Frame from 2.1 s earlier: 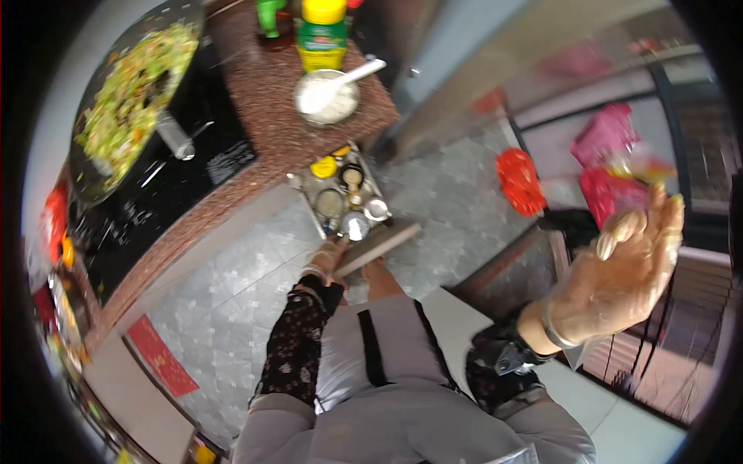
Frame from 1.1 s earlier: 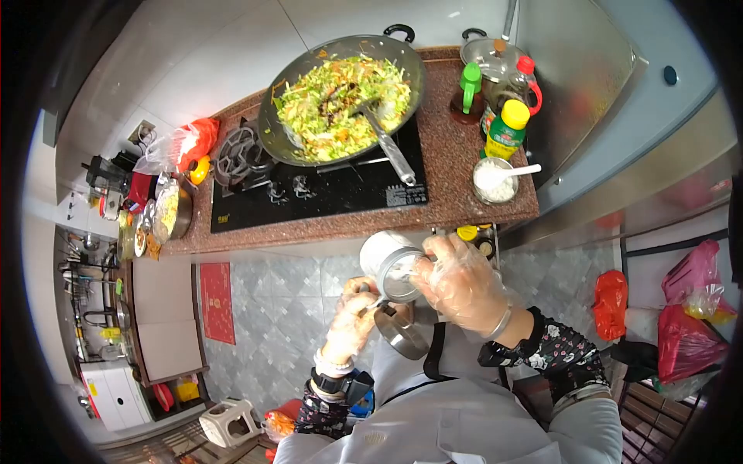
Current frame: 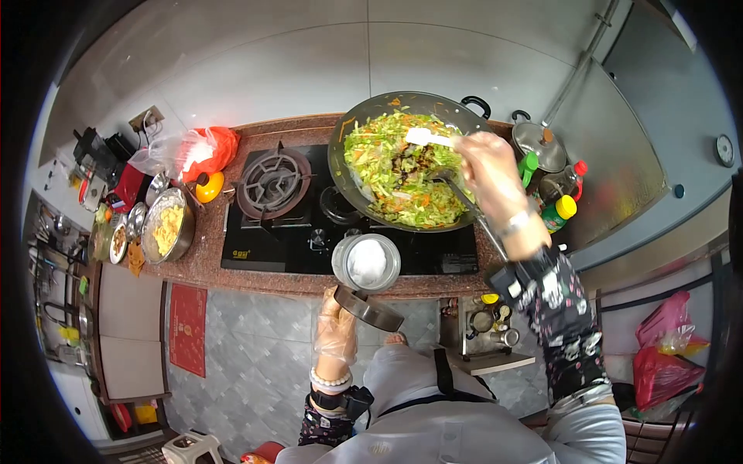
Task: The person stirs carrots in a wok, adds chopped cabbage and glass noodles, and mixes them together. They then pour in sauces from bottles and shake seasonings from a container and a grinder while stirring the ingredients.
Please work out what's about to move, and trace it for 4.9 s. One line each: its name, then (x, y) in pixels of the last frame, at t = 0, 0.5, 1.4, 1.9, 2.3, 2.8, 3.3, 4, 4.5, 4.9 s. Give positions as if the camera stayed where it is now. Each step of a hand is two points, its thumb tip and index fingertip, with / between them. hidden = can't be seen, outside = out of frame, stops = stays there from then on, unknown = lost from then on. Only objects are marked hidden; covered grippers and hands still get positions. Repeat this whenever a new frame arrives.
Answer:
seasoning jar with hinged lid: (366, 263) (348, 274) (397, 233) (357, 243) (388, 241) (379, 236) (365, 243) (388, 247) (391, 247) (361, 245)
small white seasoning spoon: (431, 139) (455, 103) (428, 229) (433, 120) (424, 169) (412, 225) (417, 181) (402, 259) (403, 269) (425, 201)
left hand: (357, 303)/(357, 295) (339, 312)/(342, 308) (386, 273)/(384, 263) (349, 289)/(345, 272) (388, 295)/(381, 291) (372, 274)/(371, 268) (353, 284)/(352, 278) (379, 292)/(377, 283) (387, 291)/(381, 292) (353, 286)/(350, 270)
right hand: (454, 144)/(463, 150) (467, 107)/(473, 109) (457, 229)/(457, 241) (458, 137)/(465, 137) (421, 269)/(424, 266) (454, 225)/(456, 232) (442, 201)/(450, 197) (420, 270)/(426, 265) (414, 279)/(419, 277) (462, 208)/(462, 216)

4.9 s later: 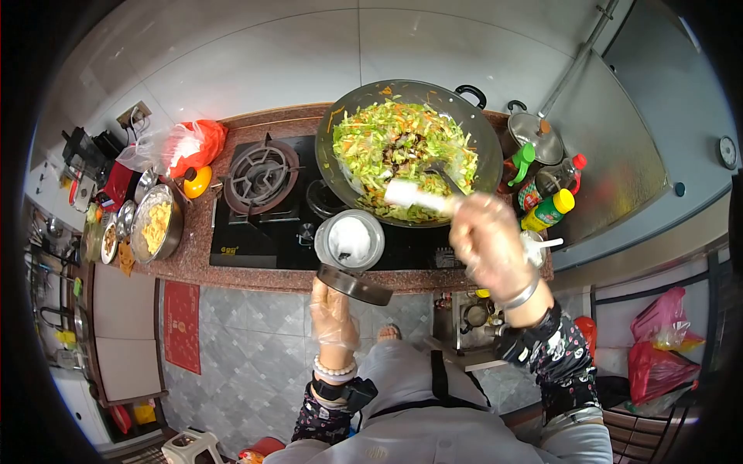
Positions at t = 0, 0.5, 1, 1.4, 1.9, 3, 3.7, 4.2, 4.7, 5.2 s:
seasoning jar with hinged lid: (349, 242) (356, 271) (476, 330) (489, 340) stops
small white seasoning spoon: (417, 197) (471, 112) hidden hidden hidden hidden hidden hidden hidden hidden
steel pepper grinder: (504, 331) (504, 331) (504, 331) (504, 331) (517, 333) (628, 330) (555, 249) (579, 356) (561, 416) outside
round steel grinder cap: (507, 331) (507, 331) (507, 331) (507, 331) hidden (583, 371) hidden hidden hidden outside
left hand: (342, 286)/(339, 269) (346, 320)/(343, 299) (462, 345)/(460, 345) (491, 345)/(475, 348) (490, 340)/(488, 353) (605, 380)/(599, 357) (529, 313)/(537, 296) (550, 389)/(546, 373) (544, 432)/(537, 412) outside
right hand: (457, 204)/(457, 214) (489, 128)/(494, 131) (584, 303)/(587, 287) (523, 356)/(524, 333) (518, 340)/(519, 324) (657, 330)/(639, 273) (577, 228)/(566, 193) (603, 351)/(597, 329) (582, 413)/(583, 399) outside/(586, 463)

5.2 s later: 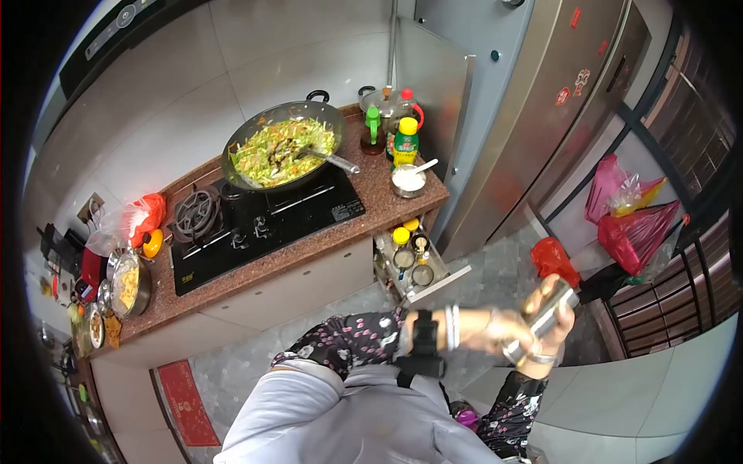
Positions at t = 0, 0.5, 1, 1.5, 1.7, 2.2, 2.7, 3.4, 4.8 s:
steel pepper grinder: (541, 319) (515, 278) (474, 277) (454, 294) (438, 327) (438, 276) (456, 272) (421, 246) (264, 125)
round steel grinder cap: (514, 350) hidden hidden hidden hidden hidden hidden hidden (249, 133)
left hand: (542, 344)/(532, 350) (497, 296)/(487, 276) (470, 243)/(468, 257) (438, 279)/(450, 291) (451, 299)/(470, 310) (416, 253)/(426, 258) (442, 261)/(437, 257) (385, 224)/(400, 228) (241, 131)/(250, 126)
right hand: (566, 305)/(550, 287) (517, 264)/(523, 265) (492, 296)/(505, 268) (454, 318)/(465, 284) (446, 338)/(439, 304) (448, 278)/(457, 259) (473, 251)/(465, 260) (676, 262)/(608, 204) (289, 104)/(285, 110)

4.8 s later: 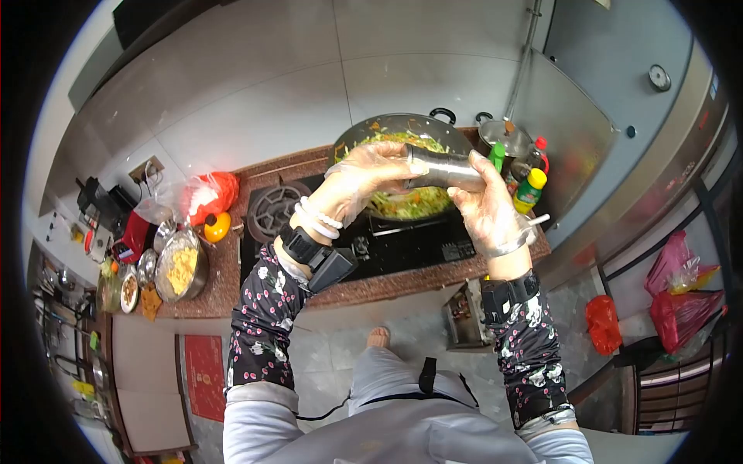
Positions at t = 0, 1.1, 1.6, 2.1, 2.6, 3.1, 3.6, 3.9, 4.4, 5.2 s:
steel pepper grinder: (445, 169) (430, 153) (427, 171) (427, 201) (387, 170) (410, 164) (422, 163) (417, 162) stops
round steel grinder cap: (410, 166) (382, 158) (372, 146) (259, 224) (242, 263) (231, 291) stops
left hand: (414, 168)/(414, 157) (372, 164)/(385, 143) (371, 158)/(374, 136) (262, 228)/(247, 218) (230, 250)/(218, 255) (390, 148)/(402, 153) (403, 150)/(412, 148) (396, 149)/(409, 148) (400, 151)/(417, 152) (403, 146)/(420, 148)
right hand: (483, 155)/(468, 155) (427, 157)/(452, 146) (423, 173)/(449, 159) (443, 198)/(453, 196) (390, 170)/(415, 158) (436, 177)/(416, 145) (436, 177)/(433, 151) (425, 176)/(426, 152) (423, 175)/(425, 154) (425, 169)/(423, 150)

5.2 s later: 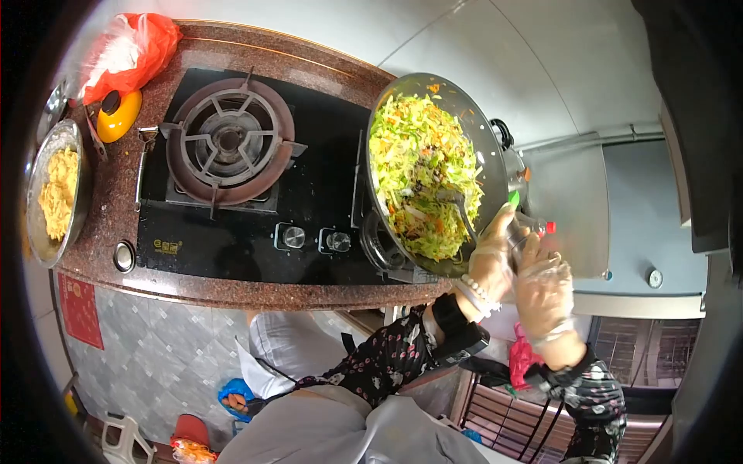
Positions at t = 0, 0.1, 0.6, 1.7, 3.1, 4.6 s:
steel pepper grinder: (518, 240) (525, 249) (539, 235) (537, 248) (529, 247) (526, 243)
left hand: (508, 207)/(517, 220) (515, 201)/(523, 216) (527, 183)/(533, 193) (531, 201)/(535, 203) (518, 206)/(526, 214) (509, 202)/(510, 200)
right hand: (522, 269)/(531, 244) (526, 265)/(537, 242) (534, 258)/(545, 229) (527, 281)/(526, 265) (527, 269)/(541, 243) (528, 270)/(536, 238)

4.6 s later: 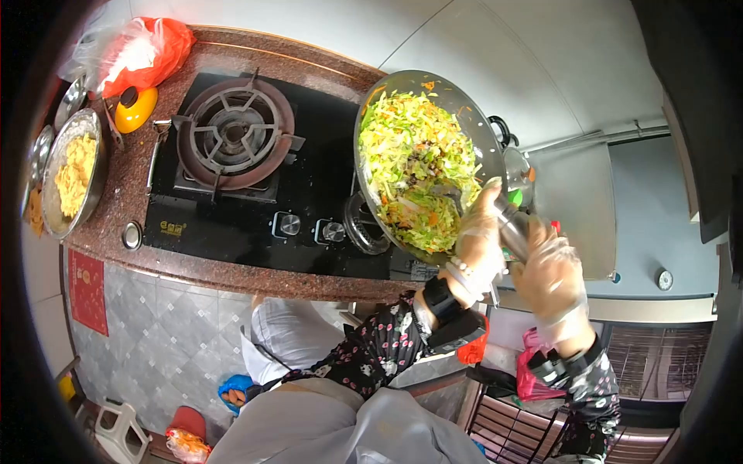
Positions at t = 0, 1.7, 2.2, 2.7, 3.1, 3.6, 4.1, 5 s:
left hand: (495, 186)/(499, 187) (497, 182)/(502, 184) (501, 185)/(510, 197) (497, 187)/(504, 200) (493, 187)/(502, 194) (496, 181)/(502, 196) (495, 179)/(505, 191) (482, 180)/(529, 209)
right hand: (517, 258)/(525, 224) (522, 250)/(531, 224) (511, 256)/(526, 236) (510, 263)/(513, 247) (523, 271)/(534, 230) (505, 272)/(509, 246) (515, 257)/(522, 238) (513, 258)/(527, 237)

